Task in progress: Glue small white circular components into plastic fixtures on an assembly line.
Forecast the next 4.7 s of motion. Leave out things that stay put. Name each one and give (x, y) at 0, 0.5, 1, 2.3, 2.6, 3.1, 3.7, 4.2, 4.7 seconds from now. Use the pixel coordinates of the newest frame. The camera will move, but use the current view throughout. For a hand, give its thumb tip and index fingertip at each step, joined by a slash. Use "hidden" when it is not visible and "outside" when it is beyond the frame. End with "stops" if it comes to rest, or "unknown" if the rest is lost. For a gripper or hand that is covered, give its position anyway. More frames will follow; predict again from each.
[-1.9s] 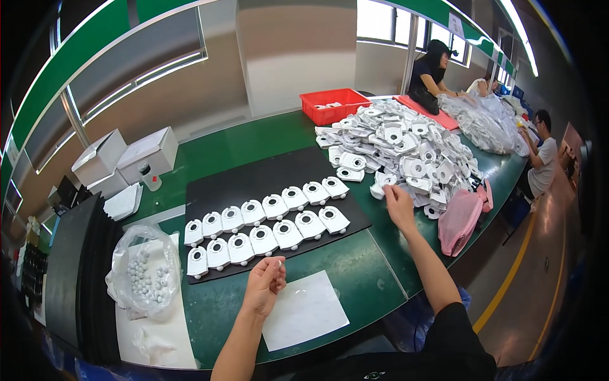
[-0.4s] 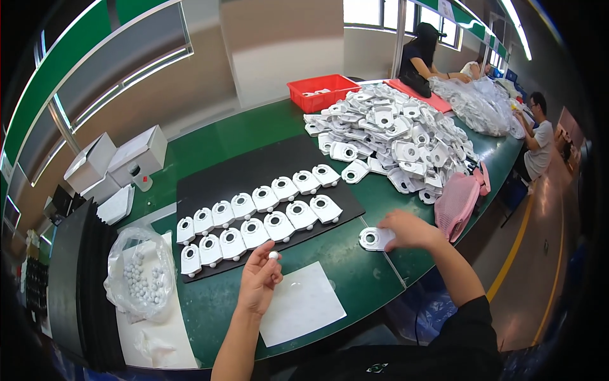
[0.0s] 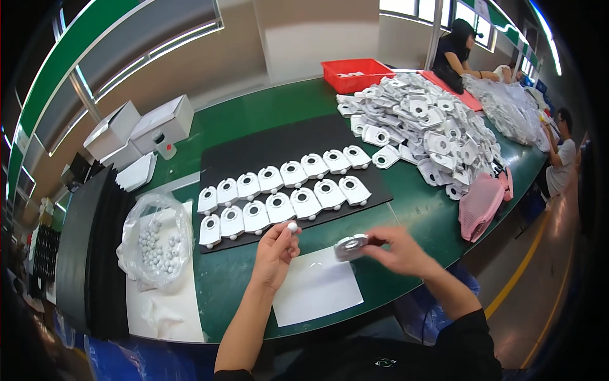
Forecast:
white plastic fixture: (352, 247) (321, 261) (320, 268) (342, 239) (365, 180) (367, 182) (348, 190) (335, 168) (323, 146)
rows of white plastic fixtures: (277, 191) (277, 191) (277, 191) (277, 191) (277, 191) (277, 191) (286, 187) (281, 167) (276, 146)
small white round component: (292, 227) (292, 228) (295, 230) (323, 259) hidden hidden hidden hidden hidden
left hand: (289, 231)/(294, 225) (291, 236)/(291, 223) (292, 235)/(296, 223) (331, 271)/(324, 260) (319, 253)/(311, 230) (294, 238)/(295, 231) (250, 241)/(234, 199) (248, 214)/(237, 181) (244, 183)/(234, 156)
right hand: (367, 253)/(366, 247) (334, 264)/(334, 259) (333, 267)/(330, 261) (347, 250)/(340, 244) (377, 186)/(374, 175) (374, 177)/(379, 164) (341, 214)/(332, 169) (328, 188)/(320, 153) (315, 161)/(309, 134)

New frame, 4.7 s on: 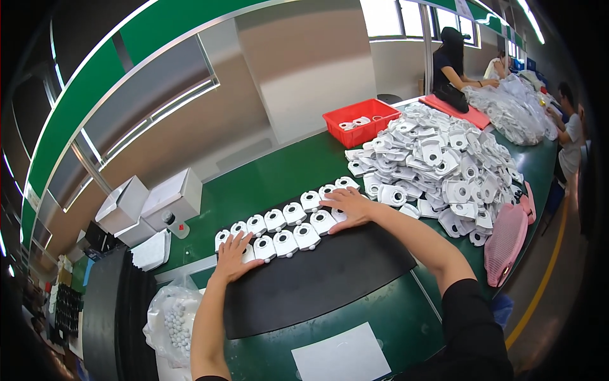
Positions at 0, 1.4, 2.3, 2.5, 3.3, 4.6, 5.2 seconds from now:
white plastic fixture: (340, 213) (362, 203) stops
white plastic fixture: hidden hidden hidden hidden hidden (410, 321) (347, 340)
left hand: (263, 262)/(250, 234) (315, 249)/(308, 228) (200, 320)/(188, 308) (182, 322)/(168, 312) (199, 318)/(187, 310) (312, 319)/(313, 310) (303, 319)/(306, 311)
right hand: (333, 232)/(323, 202) (364, 221)/(364, 207) unknown

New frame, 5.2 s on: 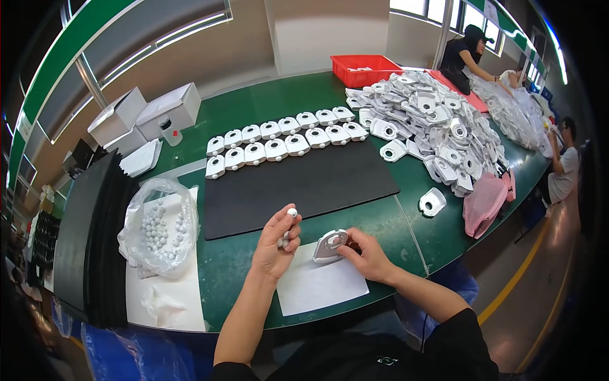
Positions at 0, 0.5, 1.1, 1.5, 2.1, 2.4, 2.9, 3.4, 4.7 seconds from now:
white plastic fixture: (330, 246) (331, 250) (359, 221) (358, 225) (266, 181) (226, 194) (216, 190) stops
white plastic fixture: (432, 202) (432, 202) (432, 202) (432, 202) (432, 202) (432, 202) (432, 202) (432, 205) (331, 249)
handful of small white round components: (285, 238) (287, 239) (304, 236) (308, 239) (280, 233) (266, 230) (263, 230) (289, 237) (293, 242)
left hand: (289, 216)/(292, 210) (292, 218)/(297, 209) (323, 236)/(320, 229) (332, 245)/(326, 237) (289, 215)/(293, 228) (239, 210)/(265, 218) (252, 211)/(263, 211) (286, 214)/(292, 209) (298, 219)/(303, 213)
right hand: (341, 250)/(340, 243) (342, 253)/(340, 246) (359, 228)/(355, 221) (358, 230)/(355, 226) (283, 185)/(279, 174) (227, 190)/(231, 184) (251, 196)/(248, 187) (439, 206)/(430, 195) (342, 252)/(341, 246)

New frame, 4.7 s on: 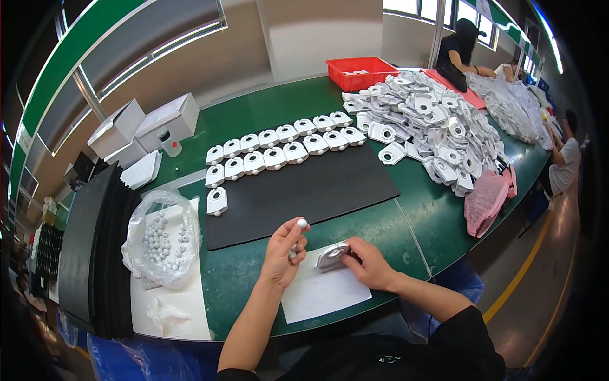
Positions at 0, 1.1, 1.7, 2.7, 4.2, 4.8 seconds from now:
white plastic fixture: (332, 256) (358, 231) (272, 190) (238, 193) stops
white plastic fixture: (391, 154) (391, 154) (391, 154) (389, 154) (328, 258) (330, 260)
handful of small white round components: (294, 251) (312, 250) (279, 239) (287, 247) (295, 253) (296, 254)
left hand: (298, 227)/(303, 221) (332, 249)/(329, 244) (265, 219)/(284, 230) (286, 218)/(295, 224) (303, 228)/(308, 219) (307, 231)/(309, 218)
right hand: (344, 258)/(343, 252) (358, 235)/(353, 232) (284, 193)/(280, 191) (394, 160)/(384, 152) (343, 258)/(340, 252) (344, 259)/(339, 254)

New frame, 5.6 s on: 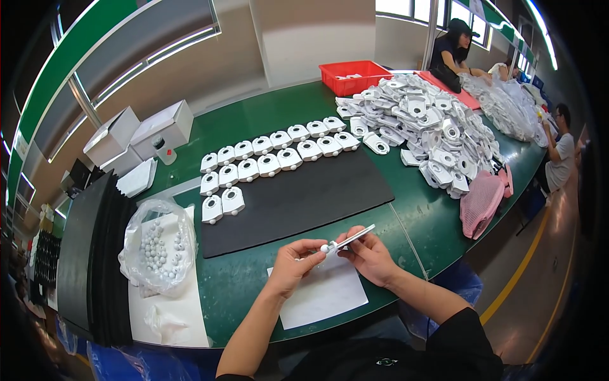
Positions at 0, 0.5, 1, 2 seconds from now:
white plastic fixture: (353, 237) (335, 239) (261, 194) (254, 196)
white plastic fixture: (376, 144) (376, 144) (376, 144) (411, 202)
left hand: (326, 254)/(326, 244) (332, 264)/(319, 244) (284, 230)/(291, 225) (288, 241)/(290, 226)
right hand: (355, 239)/(350, 238) (342, 242)/(334, 237) (266, 189)/(269, 181) (411, 207)/(416, 206)

